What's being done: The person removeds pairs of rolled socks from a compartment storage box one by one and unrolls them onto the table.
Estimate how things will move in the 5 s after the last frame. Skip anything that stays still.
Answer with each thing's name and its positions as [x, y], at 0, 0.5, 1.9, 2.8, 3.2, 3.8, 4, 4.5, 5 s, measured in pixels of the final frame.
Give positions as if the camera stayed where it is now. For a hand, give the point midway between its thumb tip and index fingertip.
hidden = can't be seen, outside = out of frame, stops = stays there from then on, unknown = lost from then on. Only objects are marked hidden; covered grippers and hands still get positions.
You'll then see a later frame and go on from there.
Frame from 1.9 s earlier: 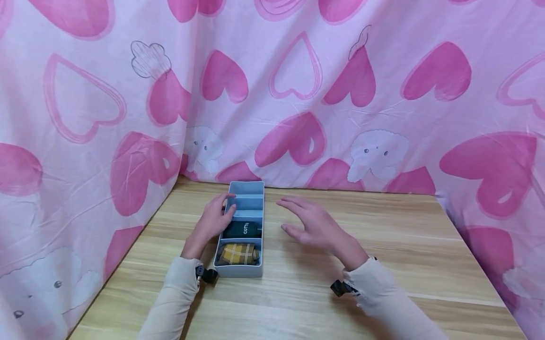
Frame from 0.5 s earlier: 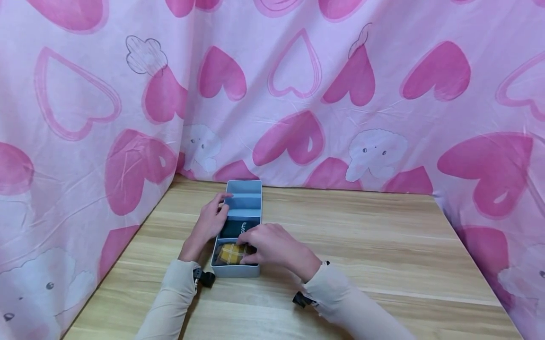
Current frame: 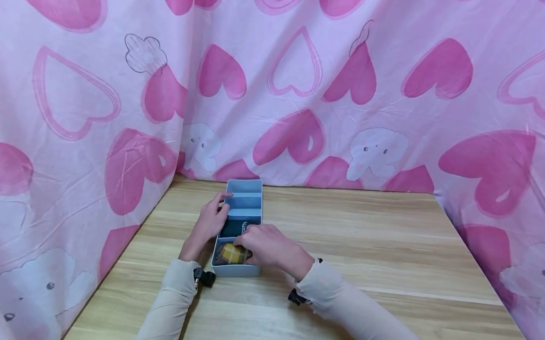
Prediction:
yellow-brown plaid sock: [232, 254] [234, 252] [276, 238] [292, 249] [295, 247] [291, 241] [292, 240] [288, 238] [289, 235]
left hand: [230, 199] [230, 198] [229, 198] [237, 196] [295, 254] [304, 278] [306, 275] [302, 267] [301, 269]
right hand: [238, 259] [238, 255] [282, 234] [295, 242] [301, 244] [299, 242] [299, 241] [299, 237] [296, 237]

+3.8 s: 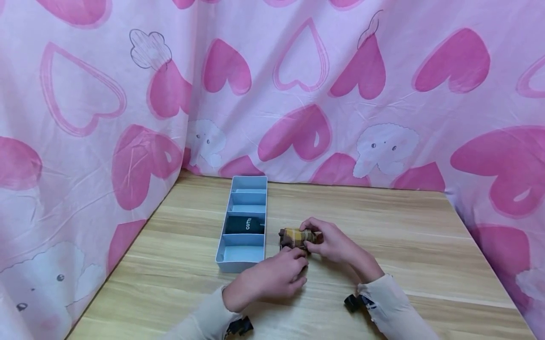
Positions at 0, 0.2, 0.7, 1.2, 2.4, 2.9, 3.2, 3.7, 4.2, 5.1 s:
left hand: [308, 276] [310, 274] [306, 266] stops
right hand: [304, 240] [304, 239] [303, 235] [300, 234] [298, 224] [300, 222] [301, 221] [300, 219] [299, 216] [301, 209]

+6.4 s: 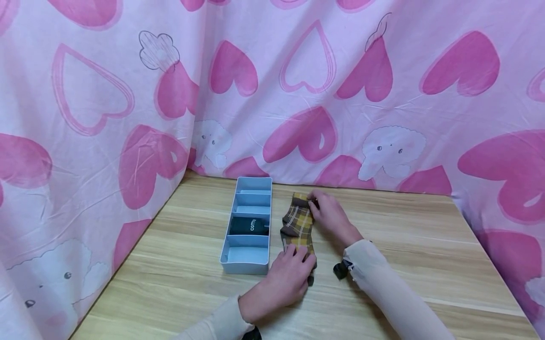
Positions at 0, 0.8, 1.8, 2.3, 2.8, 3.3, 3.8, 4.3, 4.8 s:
yellow-brown plaid sock: [299, 230] [298, 229] [299, 229] [299, 229] [309, 220] [313, 225] [318, 233] [326, 233] [328, 232]
left hand: [312, 274] [312, 276] [314, 276] [312, 262] [316, 240] [311, 236] [303, 243] [301, 240] [308, 246]
right hand: [309, 202] [312, 199] [314, 197] [307, 210] [309, 220] [312, 220] [325, 224] [332, 219] [332, 216]

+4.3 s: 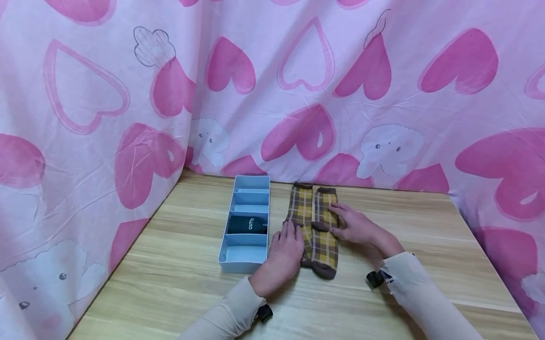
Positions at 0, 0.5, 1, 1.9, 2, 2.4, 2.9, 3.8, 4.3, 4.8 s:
yellow-brown plaid sock: [324, 232] [327, 231] [326, 231] [323, 218] stops
left hand: [300, 239] [306, 244] [307, 245] [292, 209] [285, 206] [262, 204] [241, 199] [235, 196] stops
right hand: [331, 218] [330, 214] [330, 215] [302, 208] [297, 210] [277, 214] [261, 220] [250, 228] stops

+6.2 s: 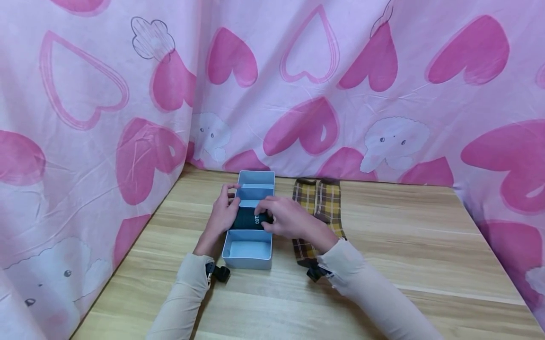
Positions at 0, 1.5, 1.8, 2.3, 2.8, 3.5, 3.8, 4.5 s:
dark green pair of socks: [251, 218] [308, 219] [329, 225] [356, 227] [364, 227] stops
left hand: [239, 190] [239, 191] [239, 192] [238, 191] [238, 191] [239, 191] [245, 191] [354, 257]
right hand: [259, 222] [317, 222] [337, 228] [365, 230] [373, 227] [368, 224] [368, 224] [371, 227]

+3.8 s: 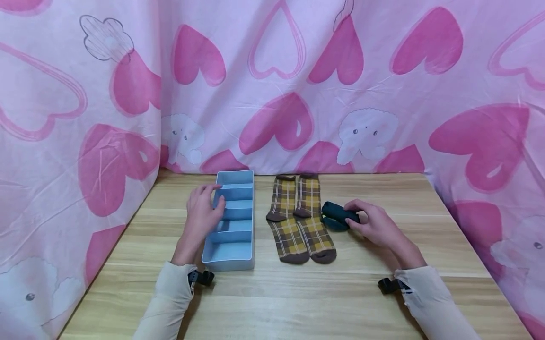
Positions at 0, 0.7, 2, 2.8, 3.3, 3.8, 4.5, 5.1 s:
left hand: [223, 193] [333, 250] [343, 243] [347, 250] [348, 252] stops
right hand: [347, 216] [349, 219] [349, 214] [349, 212] [348, 214] [346, 212] [339, 203] [338, 198]

